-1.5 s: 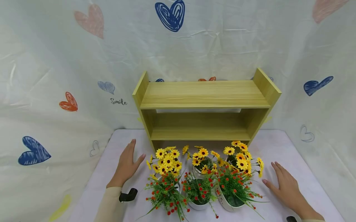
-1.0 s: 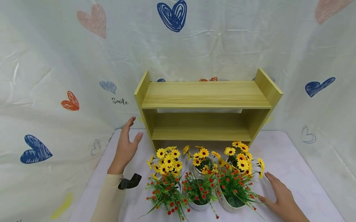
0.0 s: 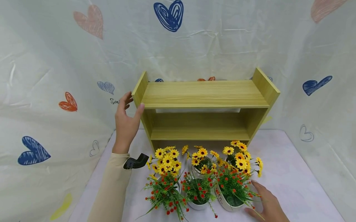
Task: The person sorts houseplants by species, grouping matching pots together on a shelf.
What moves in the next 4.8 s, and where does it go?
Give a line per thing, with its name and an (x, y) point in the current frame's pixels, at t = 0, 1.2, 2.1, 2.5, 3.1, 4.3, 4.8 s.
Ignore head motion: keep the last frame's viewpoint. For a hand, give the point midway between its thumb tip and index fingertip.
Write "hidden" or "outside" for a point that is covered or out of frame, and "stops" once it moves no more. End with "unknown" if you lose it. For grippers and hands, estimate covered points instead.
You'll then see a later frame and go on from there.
orange-flowered plant in cream lettered pot: (233, 191) (233, 191) (232, 190) (232, 189) (244, 187) (252, 158) (250, 131)
right hand: (246, 197) (234, 204) (232, 202) (233, 202) (244, 201) (249, 168) (244, 139)

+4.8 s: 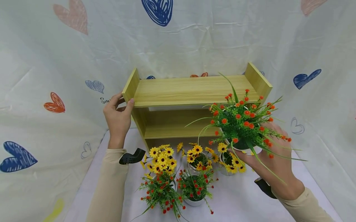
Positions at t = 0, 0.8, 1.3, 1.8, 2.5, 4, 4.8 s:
orange-flowered plant in cream lettered pot: (244, 127) (246, 76) (242, 66) stops
right hand: (238, 136) (244, 88) (241, 90) (243, 76) (246, 86) (257, 174) (239, 171)

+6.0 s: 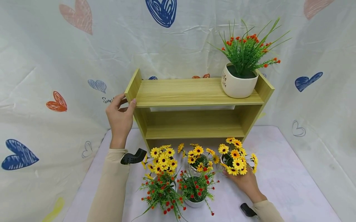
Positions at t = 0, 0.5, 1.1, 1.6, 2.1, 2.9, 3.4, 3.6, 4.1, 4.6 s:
yellow daisies in ribbed pot: (234, 158) (234, 159) (238, 161) (242, 169) (240, 161) (236, 132) (232, 124) (232, 122) (230, 120) (229, 120)
right hand: (229, 168) (229, 168) (233, 172) (241, 175) (239, 165) (234, 138) (231, 132) (227, 135) (227, 127) (226, 126)

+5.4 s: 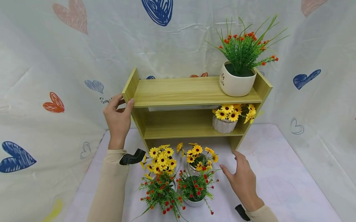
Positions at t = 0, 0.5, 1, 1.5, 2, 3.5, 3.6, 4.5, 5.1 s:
red-flowered plant in round white pot: (195, 187) (195, 187) (195, 187) (195, 187) (194, 187) hidden hidden (206, 129) (200, 84)
right hand: (226, 160) (214, 185) (204, 198) (196, 197) (193, 193) unknown

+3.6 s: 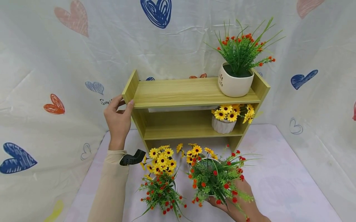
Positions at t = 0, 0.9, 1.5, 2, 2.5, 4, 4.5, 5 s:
red-flowered plant in round white pot: hidden (204, 129) (199, 85) (195, 74) (194, 68) stops

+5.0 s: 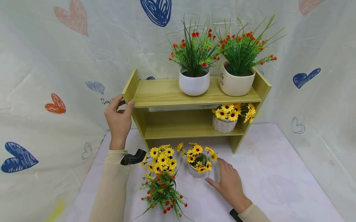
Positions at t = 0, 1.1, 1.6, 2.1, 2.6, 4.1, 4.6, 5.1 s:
smaller yellow daisy plant in ribbed pot: (198, 160) (198, 160) (197, 159) (196, 159) (197, 158) (192, 121) stops
right hand: (211, 171) (200, 167) (198, 165) (197, 167) (200, 166) (192, 129) (191, 123) (192, 122)

